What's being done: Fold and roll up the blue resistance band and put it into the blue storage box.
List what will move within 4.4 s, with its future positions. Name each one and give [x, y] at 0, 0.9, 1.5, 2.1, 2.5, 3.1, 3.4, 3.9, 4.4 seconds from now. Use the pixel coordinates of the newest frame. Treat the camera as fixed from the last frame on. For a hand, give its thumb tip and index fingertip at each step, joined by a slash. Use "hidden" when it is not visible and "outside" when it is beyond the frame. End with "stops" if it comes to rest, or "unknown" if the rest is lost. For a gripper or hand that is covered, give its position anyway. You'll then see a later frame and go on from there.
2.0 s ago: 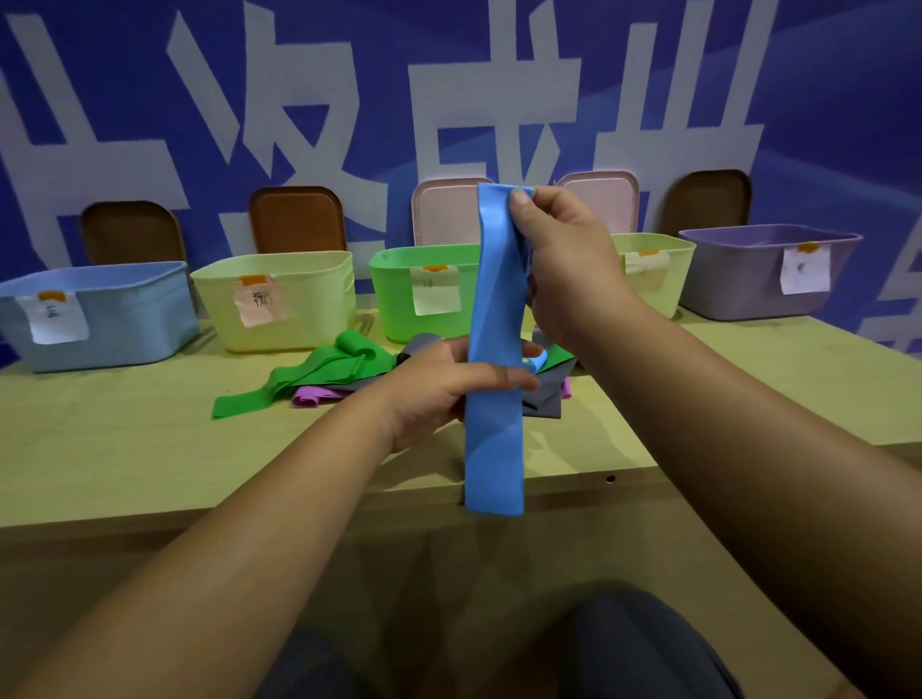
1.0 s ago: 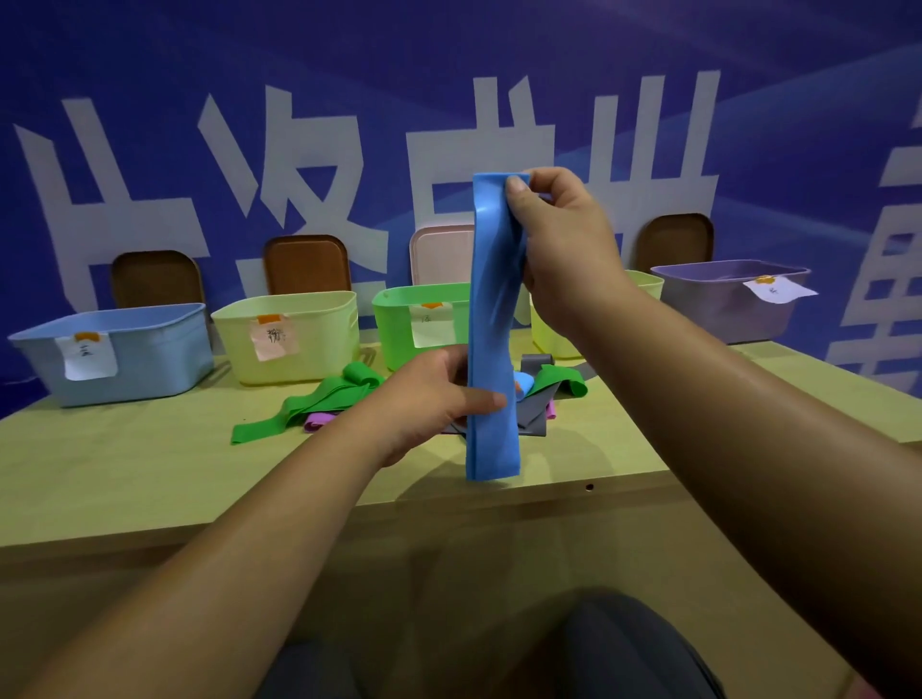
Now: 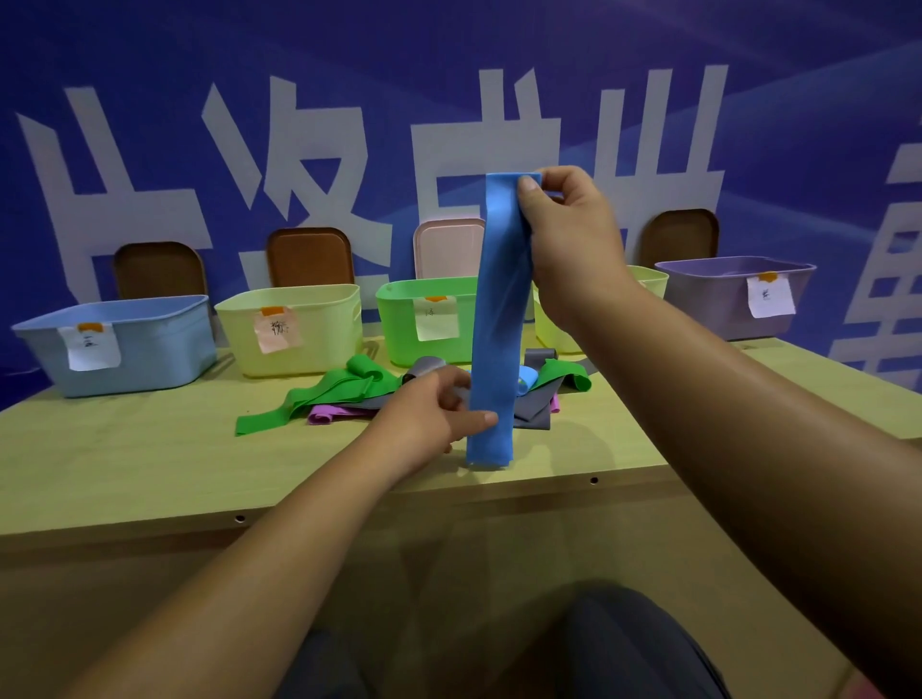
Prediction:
blue resistance band: [498, 320] [520, 385] [521, 417] [515, 398] [519, 406] [525, 368] [536, 329] [534, 340] [511, 350]
blue resistance band: [526, 378] [526, 378] [494, 356] [460, 345] [466, 360] [397, 337] [371, 303] [462, 336] [408, 324]
left hand: [495, 414]/[484, 389] [492, 387]/[471, 412] [482, 346]/[480, 352] [456, 305]/[462, 297] [469, 315]/[462, 293] [465, 295]/[445, 319] [434, 281]/[416, 251] [419, 212]/[420, 182] [407, 188]/[409, 189]
right hand: [530, 178]/[523, 181] [529, 277]/[525, 288] [517, 317]/[518, 322] [478, 296]/[476, 300] [494, 301]/[490, 305] [490, 252]/[490, 259] [486, 188]/[481, 198] [469, 175]/[462, 188] [453, 193]/[447, 209]

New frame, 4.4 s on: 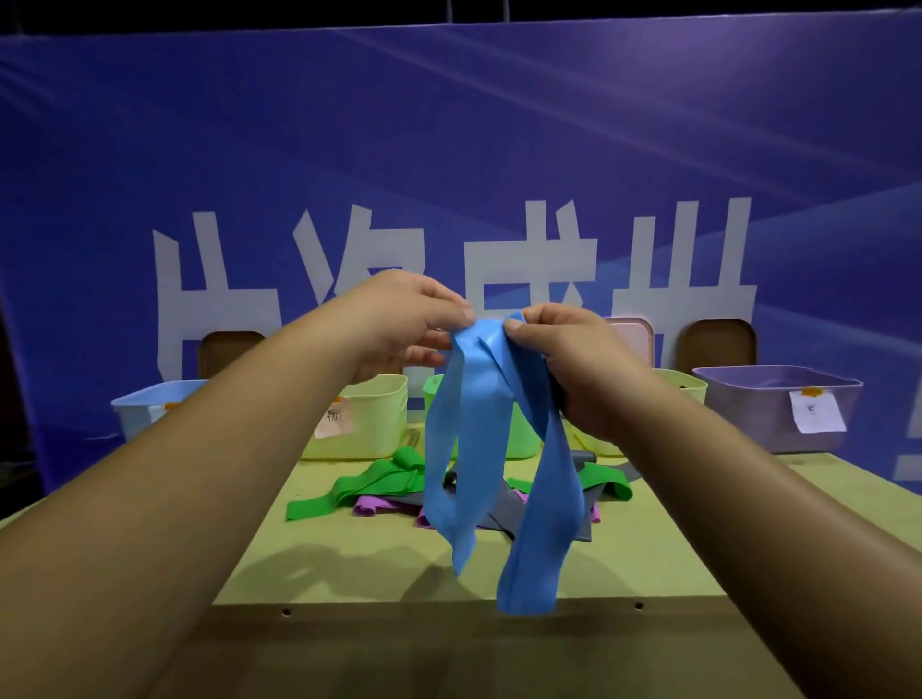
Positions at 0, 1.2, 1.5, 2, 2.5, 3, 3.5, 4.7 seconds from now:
blue resistance band: [556, 468] [483, 469] [471, 448] [482, 469] [472, 470] [464, 460] [463, 435] [446, 463]
blue resistance band: [464, 440] [452, 484] [443, 471] [453, 495] [443, 497] hidden hidden hidden
left hand: [469, 322]/[470, 320] [451, 317]/[458, 307] [447, 323]/[459, 313] [439, 331]/[457, 324] [432, 329]/[454, 324] [448, 335]/[453, 319] [437, 307]/[441, 289] [426, 350]/[427, 337]
right hand: [508, 327]/[502, 340] [483, 329]/[478, 330] [472, 334]/[472, 331] [471, 334]/[471, 333] [469, 332]/[465, 333] [464, 329]/[479, 340] [450, 351]/[437, 367] [432, 435]/[428, 437]

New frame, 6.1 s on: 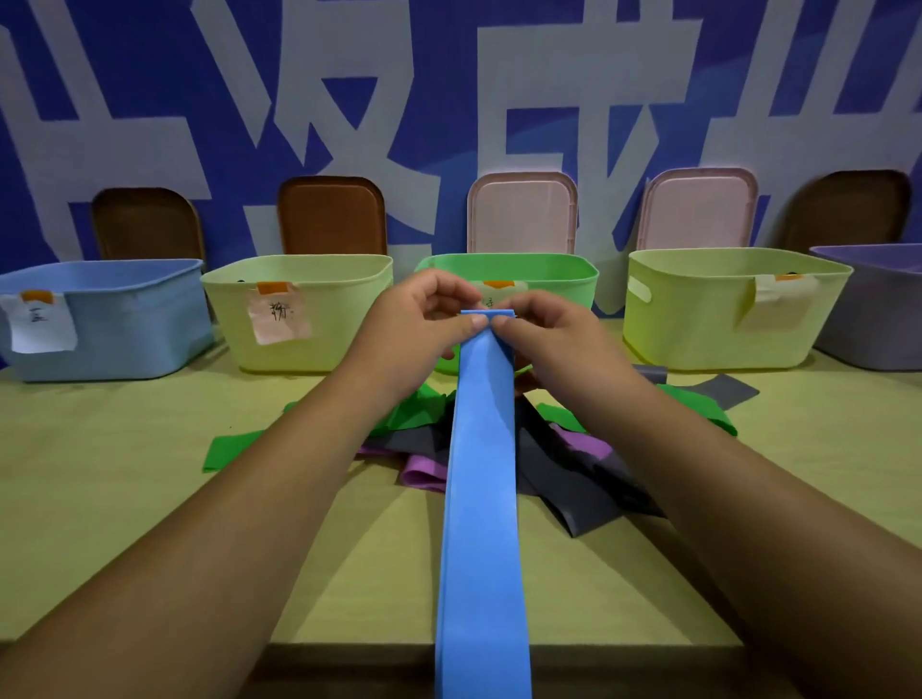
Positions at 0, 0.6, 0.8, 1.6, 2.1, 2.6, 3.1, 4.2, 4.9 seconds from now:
left hand: [479, 322]/[474, 301] [477, 329]/[481, 329] [471, 335]/[474, 333] [475, 347]/[477, 340] [482, 336]/[483, 340] [477, 341]/[476, 336] [477, 347]/[476, 330] [489, 358]/[485, 339] [481, 357]/[480, 340]
right hand: [499, 319]/[490, 322] [491, 333]/[491, 330] [505, 325]/[496, 335] [503, 338]/[496, 343] [500, 346]/[498, 339] [499, 343]/[491, 348] [499, 347]/[493, 339] [505, 371]/[502, 353] [498, 352]/[498, 336]

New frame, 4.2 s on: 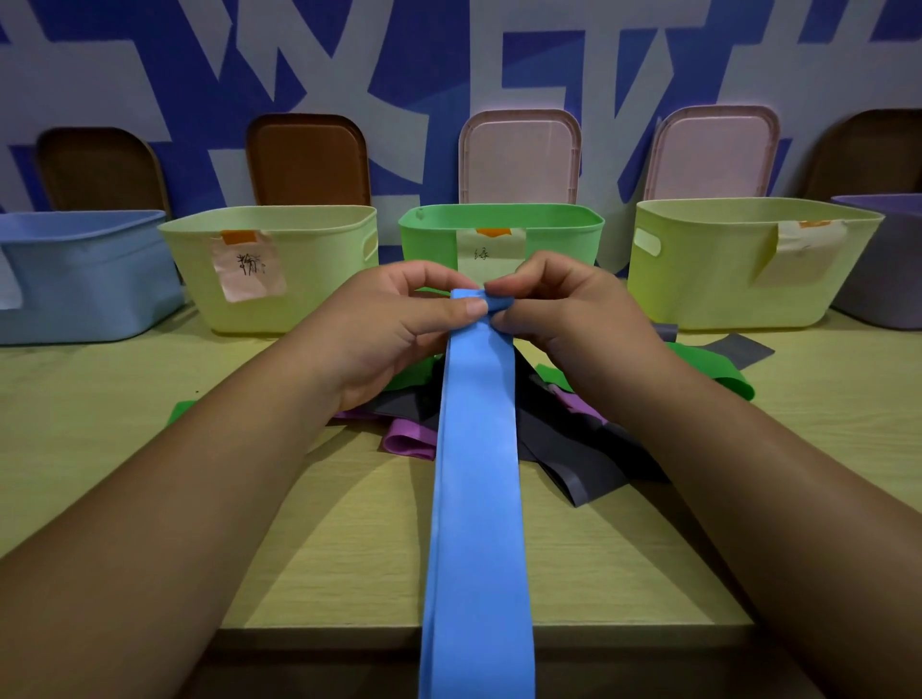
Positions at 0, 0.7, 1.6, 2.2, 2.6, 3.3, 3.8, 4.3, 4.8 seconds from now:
blue resistance band: [478, 483] [477, 458] [473, 434] [474, 427] [478, 414] [482, 405] [482, 392] stops
left hand: [482, 309]/[477, 290] [473, 309]/[472, 291] [465, 311]/[463, 281] [465, 301]/[466, 285] [465, 315]/[461, 279] [462, 285]/[454, 277] [442, 265]/[452, 275] [443, 264]/[454, 285] [469, 268]/[471, 285]
right hand: [500, 325]/[497, 304] [493, 303]/[493, 285] [494, 290]/[489, 293] [490, 312]/[495, 290] [492, 289]/[487, 297] [504, 280]/[498, 265] [511, 279]/[497, 276] [509, 277]/[498, 273] [500, 298]/[506, 265]

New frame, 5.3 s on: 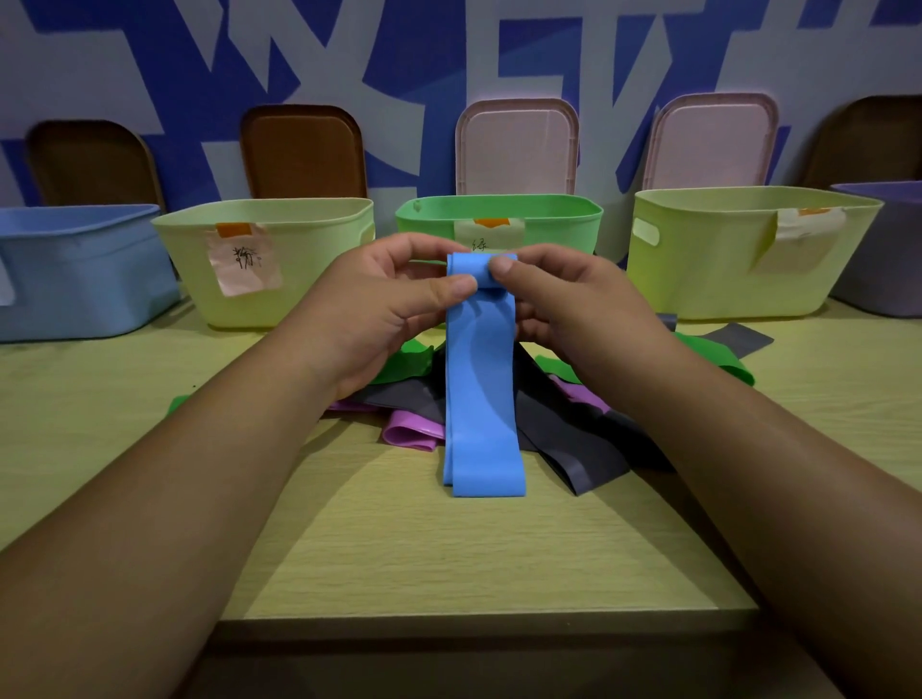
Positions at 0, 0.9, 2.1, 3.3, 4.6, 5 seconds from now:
blue resistance band: [481, 372] [485, 356] [481, 353] [484, 353] [485, 353] [477, 351]
left hand: [463, 288]/[464, 258] [470, 286]/[466, 280] [466, 276]/[449, 296] [471, 305]/[456, 304] [477, 292]/[470, 290] [468, 263]/[474, 277]
right hand: [501, 267]/[492, 277] [511, 268]/[499, 260] [512, 263]/[504, 258] [515, 260]/[503, 262] [502, 290]/[502, 250] [497, 290]/[494, 256]

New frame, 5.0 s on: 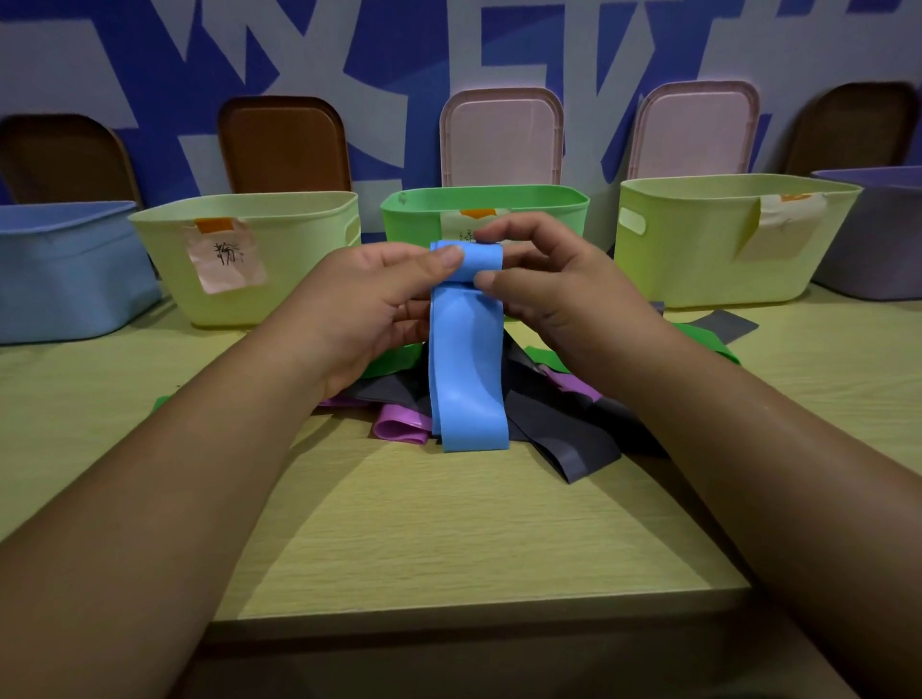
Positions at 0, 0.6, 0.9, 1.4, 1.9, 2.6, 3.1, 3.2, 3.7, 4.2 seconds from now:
blue resistance band: [467, 343] [470, 334] [470, 326] [475, 308] [471, 298] [468, 286] [469, 276] [471, 267] [466, 260] [467, 259]
left hand: [455, 254]/[461, 268] [456, 260]/[462, 257] [455, 284]/[457, 247] [459, 273]/[467, 257] [454, 289]/[456, 246] [457, 288]/[450, 246] [460, 287]/[465, 254] [464, 285]/[466, 254] [460, 281]/[455, 244] [454, 294]/[459, 252]
right hand: [485, 281]/[482, 247] [492, 263]/[486, 242] [487, 265]/[484, 247] [487, 272]/[488, 242] [495, 253]/[484, 234] [491, 263]/[485, 236] [493, 267]/[489, 234] [494, 272]/[490, 232] [493, 258]/[487, 232] [484, 279]/[486, 237]

